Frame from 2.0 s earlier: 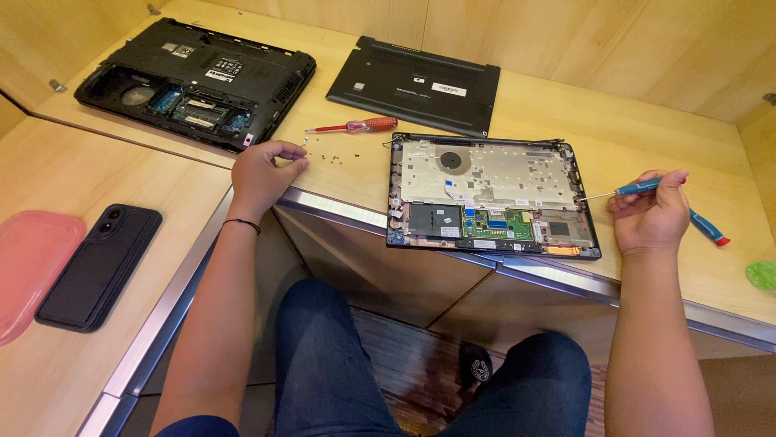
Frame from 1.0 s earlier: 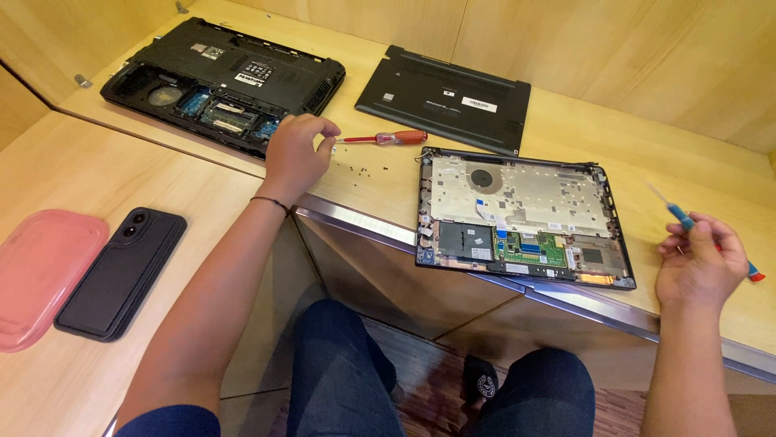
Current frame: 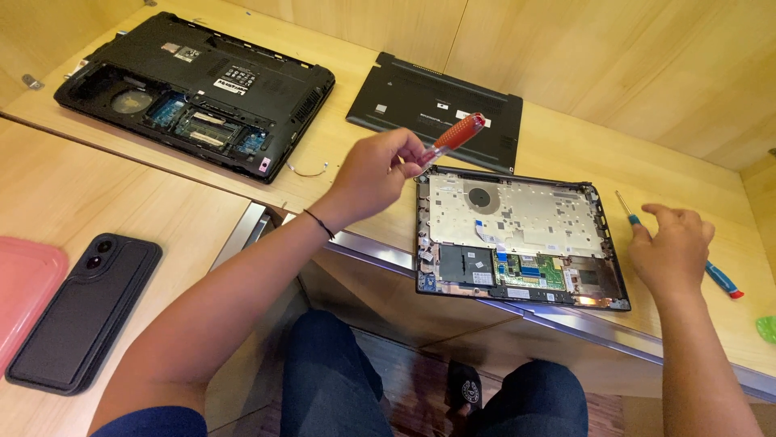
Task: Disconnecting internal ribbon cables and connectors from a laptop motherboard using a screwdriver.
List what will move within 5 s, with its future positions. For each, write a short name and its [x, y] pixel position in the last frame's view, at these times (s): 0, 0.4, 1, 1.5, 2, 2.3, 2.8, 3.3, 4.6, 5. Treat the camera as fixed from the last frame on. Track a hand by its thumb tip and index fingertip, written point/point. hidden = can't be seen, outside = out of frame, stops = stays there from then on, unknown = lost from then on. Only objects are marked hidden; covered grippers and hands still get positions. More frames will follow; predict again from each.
red-handled screwdriver: [444, 144] [500, 199] [485, 201] [481, 202] [457, 213] [463, 216] [466, 219] [468, 218] [464, 219] [467, 205]
left hand: [419, 170]/[424, 164] [474, 223]/[476, 213] [438, 211]/[441, 209] [452, 237]/[448, 232] [447, 235]/[442, 236] [449, 239]/[439, 237] [452, 241]/[440, 238] [452, 241]/[442, 236] [453, 240]/[444, 232] [453, 236]/[445, 231]
right hand: [642, 227]/[645, 208] [467, 196]/[507, 154] [463, 200]/[506, 149] [452, 209]/[480, 163] [446, 171]/[485, 197] [459, 191]/[485, 203] [486, 207]/[462, 212] [461, 191]/[495, 211] [517, 222]/[472, 223] [459, 148]/[479, 136]

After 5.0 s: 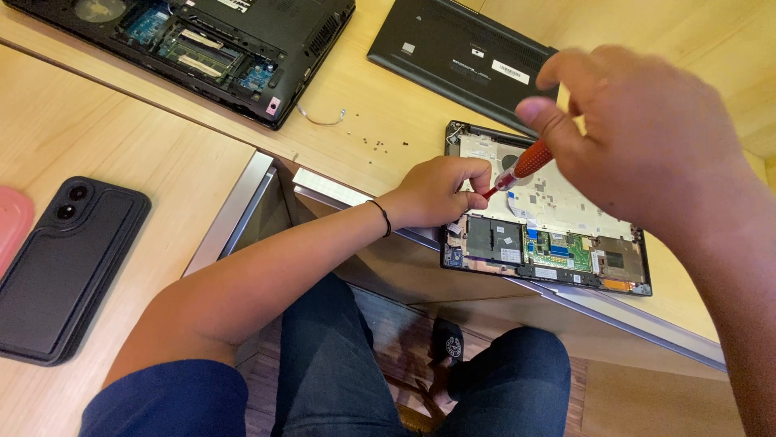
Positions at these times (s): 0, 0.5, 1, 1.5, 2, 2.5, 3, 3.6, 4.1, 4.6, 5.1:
red-handled screwdriver: [514, 174] [496, 183] [502, 181] [585, 190] [674, 230] [671, 228] [676, 229] [660, 211] [644, 209] [652, 214] [637, 208]
left hand: [487, 205]/[479, 199] [483, 205]/[476, 198] [489, 207]/[485, 201] [486, 206]/[496, 198] [460, 199]/[487, 208] [458, 198]/[485, 207] stops
right hand: [530, 106]/[552, 92] [498, 131]/[529, 151] [518, 162]/[509, 168] [593, 195]/[587, 179] [689, 227]/[676, 227] [687, 224]/[677, 227] [688, 225]/[682, 223] [662, 175]/[719, 222] [682, 201]/[676, 219] [714, 232]/[664, 216] [663, 201]/[624, 188]

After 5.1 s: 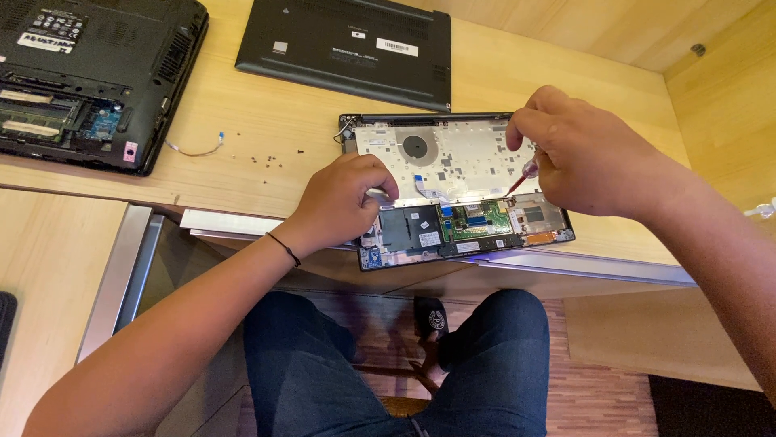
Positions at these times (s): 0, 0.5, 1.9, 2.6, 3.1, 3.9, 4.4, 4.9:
red-handled screwdriver: [531, 169] [534, 166] [565, 156] [587, 165] [616, 149] [605, 125] [599, 117] [597, 118]
left hand: [368, 198]/[391, 202] [368, 201]/[385, 199] [558, 181]/[555, 182] [578, 198]/[569, 164] [511, 195]/[510, 187] [403, 183]/[406, 180] [209, 200]/[214, 182] [181, 175]/[184, 159]
right hand: [551, 157]/[516, 151] [524, 141]/[517, 116] [597, 172]/[566, 152] [576, 176]/[581, 164] [622, 146]/[631, 142] [615, 120]/[614, 117] [613, 112]/[608, 108] [611, 112]/[608, 108]

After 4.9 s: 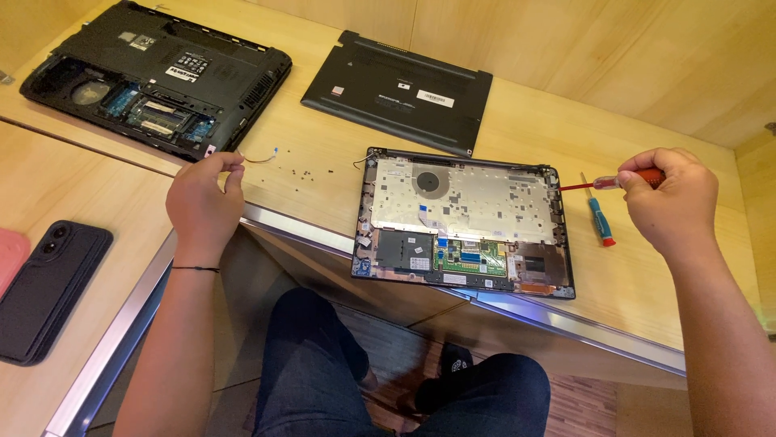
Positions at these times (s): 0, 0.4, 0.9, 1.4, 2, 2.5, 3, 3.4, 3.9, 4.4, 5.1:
red-handled screwdriver: [612, 182] [610, 182] [611, 181] [606, 176] [598, 156] [590, 155] [589, 157] [589, 154] [575, 160] [585, 158] [582, 156]
left hand: [236, 172]/[241, 161] [296, 185]/[303, 180] [480, 193]/[491, 192] [547, 162]/[563, 161] [595, 172]/[613, 170] [592, 176]/[594, 160] [588, 179]/[587, 164] [581, 174]/[587, 169] [577, 171]/[583, 175] [583, 173]/[592, 155] [581, 172]/[586, 166]
right hand: [627, 178]/[623, 174] [624, 178]/[621, 177] [624, 176]/[619, 175] [621, 170]/[616, 170] [612, 139]/[619, 150] [600, 158]/[603, 147] [603, 146]/[617, 162] [600, 159]/[602, 149] [596, 125]/[618, 137] [608, 142]/[605, 147] [596, 136]/[594, 143]

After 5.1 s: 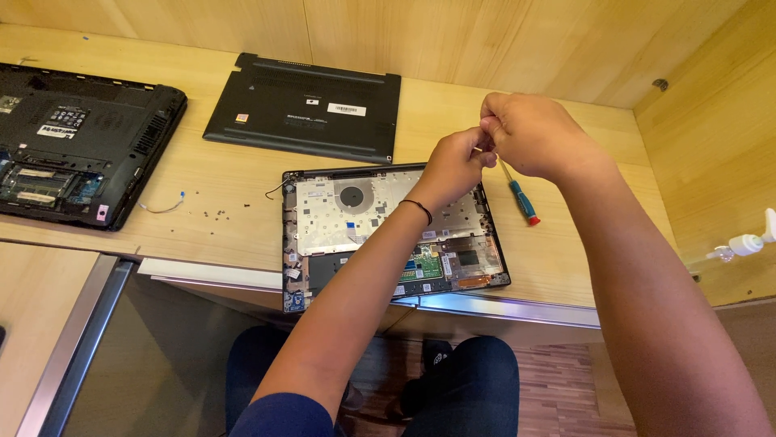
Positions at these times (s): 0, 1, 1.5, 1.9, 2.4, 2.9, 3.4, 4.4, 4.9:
red-handled screwdriver: [487, 143] [498, 139] [497, 150] [501, 144] [487, 149] [486, 149] [444, 144] [345, 149] [412, 174]
left hand: [492, 158]/[495, 152] [494, 161]/[500, 152] [496, 166]/[502, 159] [494, 162]/[503, 151] [490, 164]/[495, 159] [475, 156]/[475, 143] [349, 160]/[363, 159] [296, 157]/[309, 161] [303, 189]/[313, 178]
right hand: [491, 124]/[493, 130] [505, 145]/[504, 132] [505, 122]/[527, 135] [514, 83]/[541, 79] [493, 108]/[503, 117] [487, 148]/[488, 139] [448, 129]/[453, 113] [343, 138]/[341, 133] [421, 157]/[426, 148]

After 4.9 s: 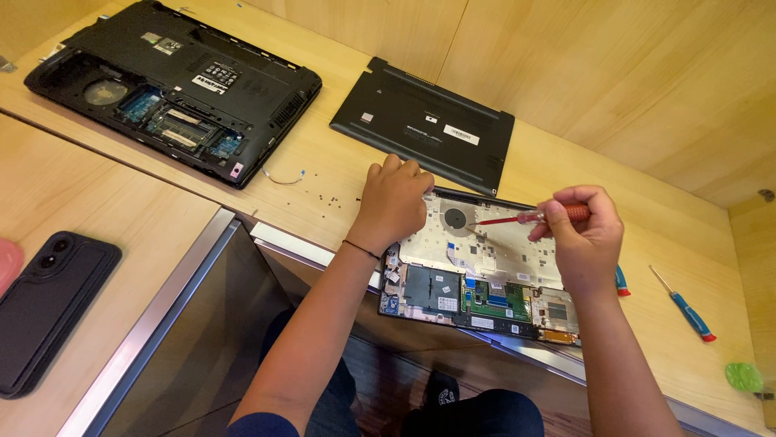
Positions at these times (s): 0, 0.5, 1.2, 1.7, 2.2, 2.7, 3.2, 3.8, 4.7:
red-handled screwdriver: [537, 216] [503, 195] [480, 177] [472, 171] [467, 167] [447, 156] [441, 166] [458, 154] [461, 149]
left hand: [418, 199]/[428, 191] [418, 205]/[425, 201] [414, 199]/[419, 200] [411, 192]/[421, 190] [457, 166]/[477, 167] [461, 175]/[456, 163] [451, 174]/[450, 170] [458, 169]/[458, 159] [466, 179]/[461, 157]
right hand: [554, 203]/[561, 196] [517, 183]/[522, 178] [487, 164]/[491, 164] [474, 165]/[479, 162] [474, 148]/[483, 151] [448, 139]/[463, 148] [431, 153]/[447, 146] [465, 162]/[454, 153] [463, 151]/[469, 146]

